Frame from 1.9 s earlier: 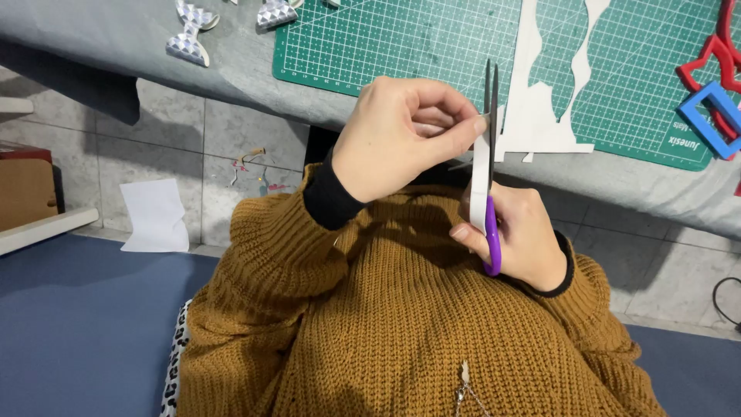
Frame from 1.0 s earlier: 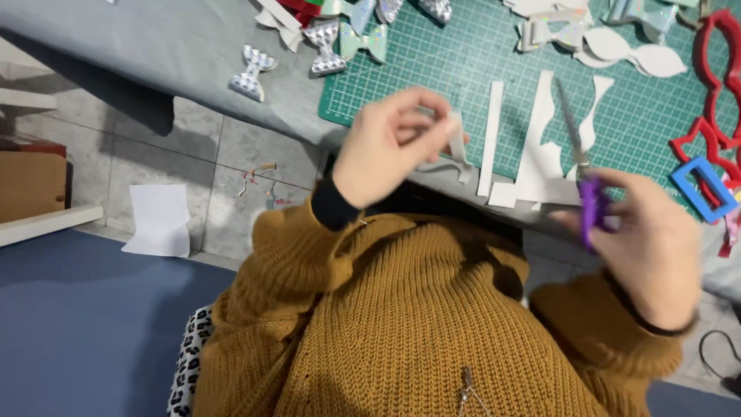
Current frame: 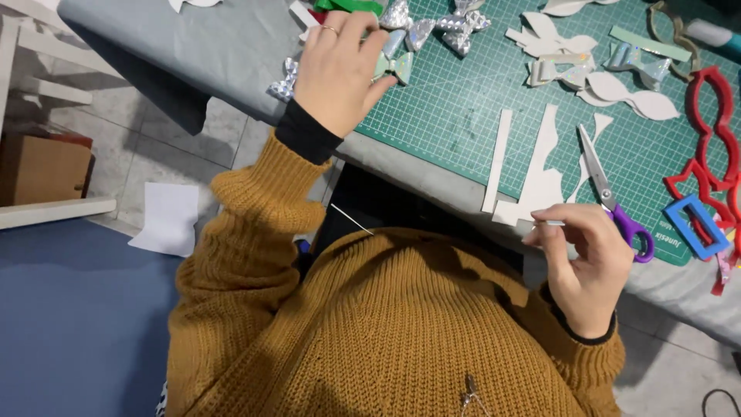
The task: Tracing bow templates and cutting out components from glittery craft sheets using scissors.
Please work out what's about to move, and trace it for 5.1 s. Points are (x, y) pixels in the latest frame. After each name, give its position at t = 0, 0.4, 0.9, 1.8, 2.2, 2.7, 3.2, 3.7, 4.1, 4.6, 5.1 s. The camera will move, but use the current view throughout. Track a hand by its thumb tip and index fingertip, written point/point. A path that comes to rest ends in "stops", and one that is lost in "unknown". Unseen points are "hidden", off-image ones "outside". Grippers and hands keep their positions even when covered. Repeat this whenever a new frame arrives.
white craft sheet strip: (546, 224) (537, 218) (507, 161) (475, 197) (461, 187) (485, 196) (508, 194) (508, 206) (511, 204) (505, 200) (501, 202)
mint green iridescent bow: (391, 60) (429, 105) (433, 133) (450, 167) (452, 166) (452, 170) (466, 179) (474, 190) (481, 198) stops
left hand: (386, 76)/(382, 39) (431, 135)/(432, 103) (403, 162)/(420, 135) (439, 174)/(448, 150) (441, 178)/(450, 156) (445, 170)/(458, 159) (457, 182)/(471, 171) (464, 195)/(473, 180) (470, 201)/(475, 180) (471, 201)/(479, 189) (472, 200)/(481, 190)
right hand: (546, 220)/(547, 214) (540, 215)/(539, 210) (485, 170)/(513, 156) (448, 197)/(473, 172) (449, 194)/(472, 171) (510, 194)/(501, 185) (506, 186)/(515, 176) (502, 204)/(507, 191) (515, 200)/(558, 185) (505, 214)/(534, 186) (513, 219)/(538, 190)

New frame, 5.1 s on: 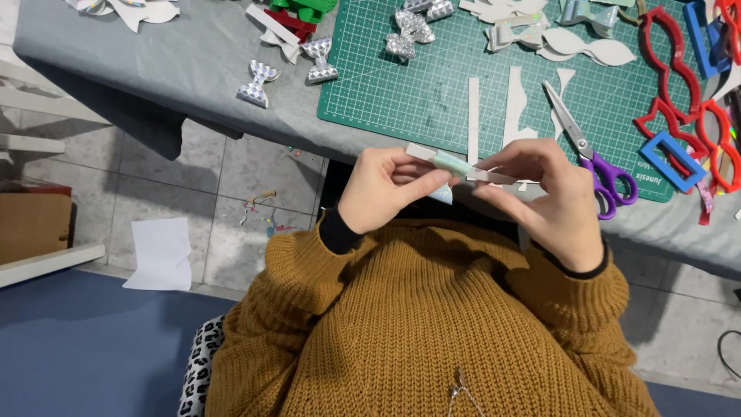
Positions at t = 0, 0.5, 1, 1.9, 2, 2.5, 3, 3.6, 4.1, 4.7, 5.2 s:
white craft sheet strip: (469, 173) (466, 174) (464, 170) (464, 173) (464, 174) (461, 174) stops
mint green iridescent bow: (448, 171) (449, 173) (451, 173) (453, 174) (453, 175) (458, 179) (460, 181) (464, 180) (465, 184) (473, 184) (476, 187)
left hand: (440, 176)/(449, 165) (442, 178)/(453, 171) (444, 176)/(457, 165) (446, 181)/(456, 168) (446, 182)/(456, 169) (449, 185)/(456, 171) (451, 187)/(451, 165) (454, 186)/(455, 162) (454, 190)/(462, 168) (463, 192)/(479, 138) (467, 196)/(483, 144)
right hand: (482, 188)/(501, 155) (491, 206)/(491, 191) (484, 181)/(494, 170) (494, 198)/(500, 171) (500, 191)/(498, 174) (492, 194)/(495, 180) (494, 195)/(502, 181) (490, 193)/(502, 178) (497, 202)/(500, 183) (491, 197)/(506, 183) (499, 197)/(510, 183)

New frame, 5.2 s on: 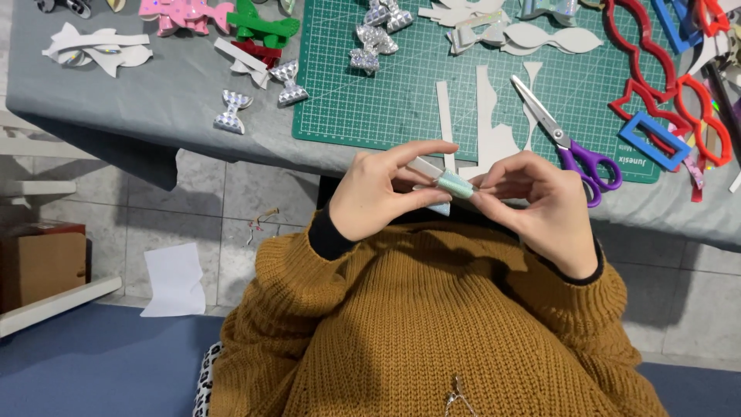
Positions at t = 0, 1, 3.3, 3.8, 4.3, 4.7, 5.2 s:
purple-handled scissors: (562, 139) (562, 139) (562, 139) (562, 139) (562, 139) (551, 149) (564, 157)
white craft sheet strip: (446, 127) (446, 127) (446, 127) (446, 127) (446, 127) (446, 127) (427, 152)
left hand: (443, 199)/(453, 146) (451, 202)/(459, 145) (373, 220)/(375, 193) (378, 209)/(379, 183) (368, 188)/(364, 158) (422, 193)/(430, 157) (431, 124)/(425, 119)

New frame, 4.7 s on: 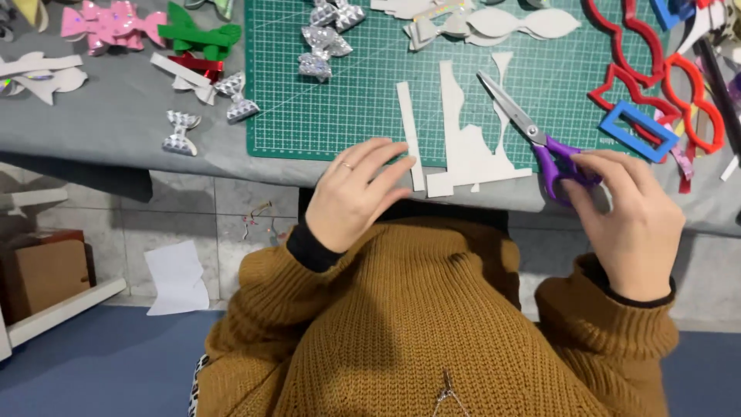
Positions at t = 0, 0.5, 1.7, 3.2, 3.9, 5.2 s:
purple-handled scissors: (536, 136) (553, 142) (506, 159) (449, 220) stops
white craft sheet strip: (410, 134) (410, 146) (440, 136) (426, 133) (427, 133) (431, 138)
left hand: (400, 192)/(404, 156) (410, 117)/(403, 112) (429, 178)/(426, 143) (424, 181)/(424, 177) stops
right hand: (574, 177)/(586, 158) (566, 185)/(575, 142) (445, 201)/(470, 185) (422, 271)/(438, 252) (421, 269)/(438, 251) (420, 263)/(440, 249)

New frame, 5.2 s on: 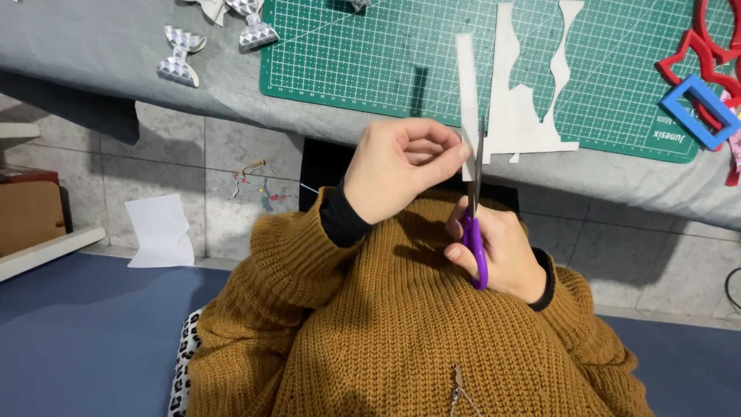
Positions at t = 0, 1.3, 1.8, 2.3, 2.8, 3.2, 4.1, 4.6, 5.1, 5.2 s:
white craft sheet strip: (469, 108) (477, 118) (476, 121) (481, 126) (480, 127) (481, 142) (476, 146) (480, 163) (477, 164) (473, 168)
left hand: (462, 152)/(461, 147) (468, 149)/(467, 143) (469, 152)/(467, 146) (473, 159)/(473, 152) (473, 155)/(471, 147) (472, 151)/(471, 143) (469, 137)/(467, 129) (474, 151)/(472, 145) (471, 148)/(469, 143) (468, 137)/(468, 131)

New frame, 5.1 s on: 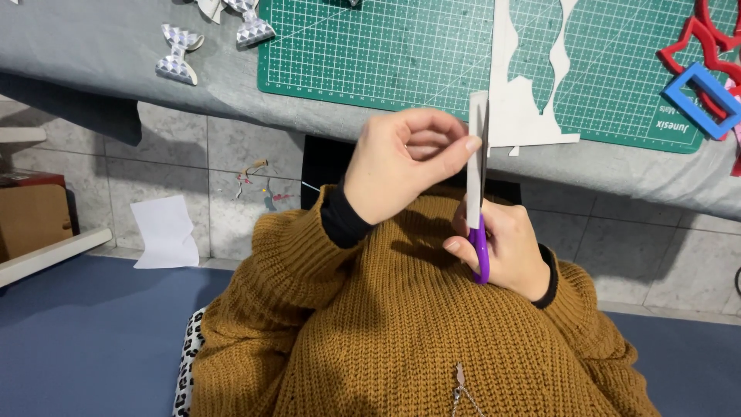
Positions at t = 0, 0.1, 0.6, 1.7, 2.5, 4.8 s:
purple-handled scissors: (482, 195) (478, 195) (483, 193) (481, 192) (535, 195) (599, 79)
white craft sheet strip: (475, 160) (470, 164) (476, 178) (476, 187) (421, 160) (537, 174)
left hand: (469, 144)/(466, 138) (465, 133)/(465, 126) (468, 144)/(468, 136) (470, 148)/(471, 140) (415, 155)/(416, 148) unknown
right hand: (443, 242)/(469, 230) (442, 245)/(466, 232) (444, 246)/(467, 224) (442, 243)/(463, 219) (497, 244)/(510, 209) (536, 167)/(545, 151)

